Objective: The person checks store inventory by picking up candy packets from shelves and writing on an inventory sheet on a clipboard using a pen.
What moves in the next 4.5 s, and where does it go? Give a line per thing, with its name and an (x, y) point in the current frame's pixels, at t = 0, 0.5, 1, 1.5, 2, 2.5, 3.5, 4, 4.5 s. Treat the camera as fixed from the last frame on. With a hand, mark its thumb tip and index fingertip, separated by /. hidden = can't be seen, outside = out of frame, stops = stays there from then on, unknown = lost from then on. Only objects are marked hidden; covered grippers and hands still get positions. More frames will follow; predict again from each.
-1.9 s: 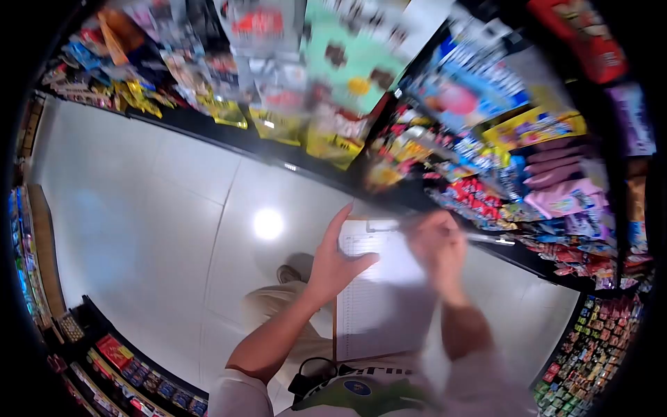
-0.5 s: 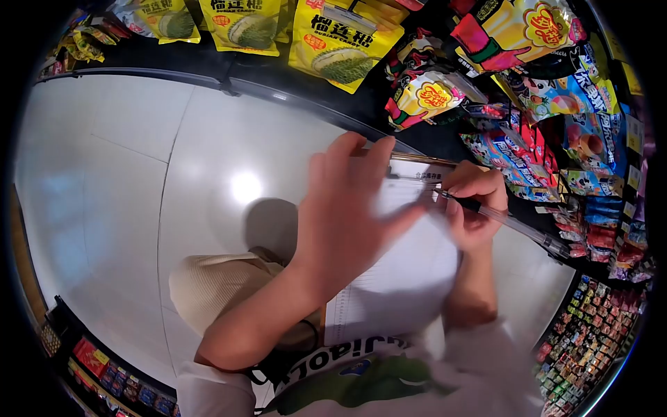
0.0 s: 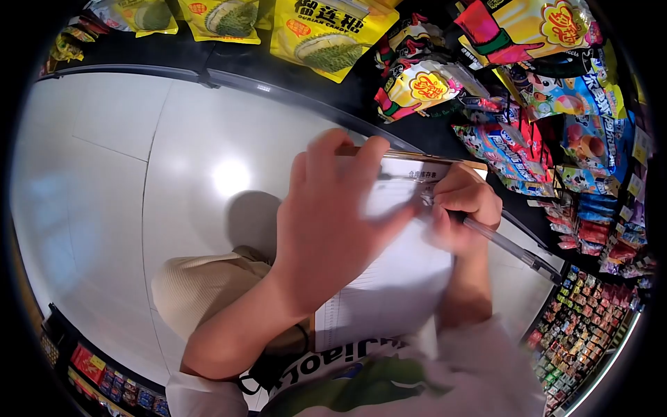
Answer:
clipboard with inventory sheet: (390, 253) (397, 241) (395, 233) (392, 231) (394, 234) (396, 237) stops
clear pen with black grip: (494, 237) (494, 231) (489, 225) (486, 223) (486, 226) (488, 230) stops
left hand: (396, 210)/(383, 147) (393, 202)/(387, 143) (389, 198)/(382, 137) (390, 195)/(378, 135) (392, 199)/(382, 137) (395, 201)/(386, 140) stops
right hand: (429, 203)/(444, 202) (429, 200)/(443, 198) (420, 193)/(438, 191) (417, 190)/(435, 189) (419, 193)/(439, 191) (422, 194)/(441, 192) stops

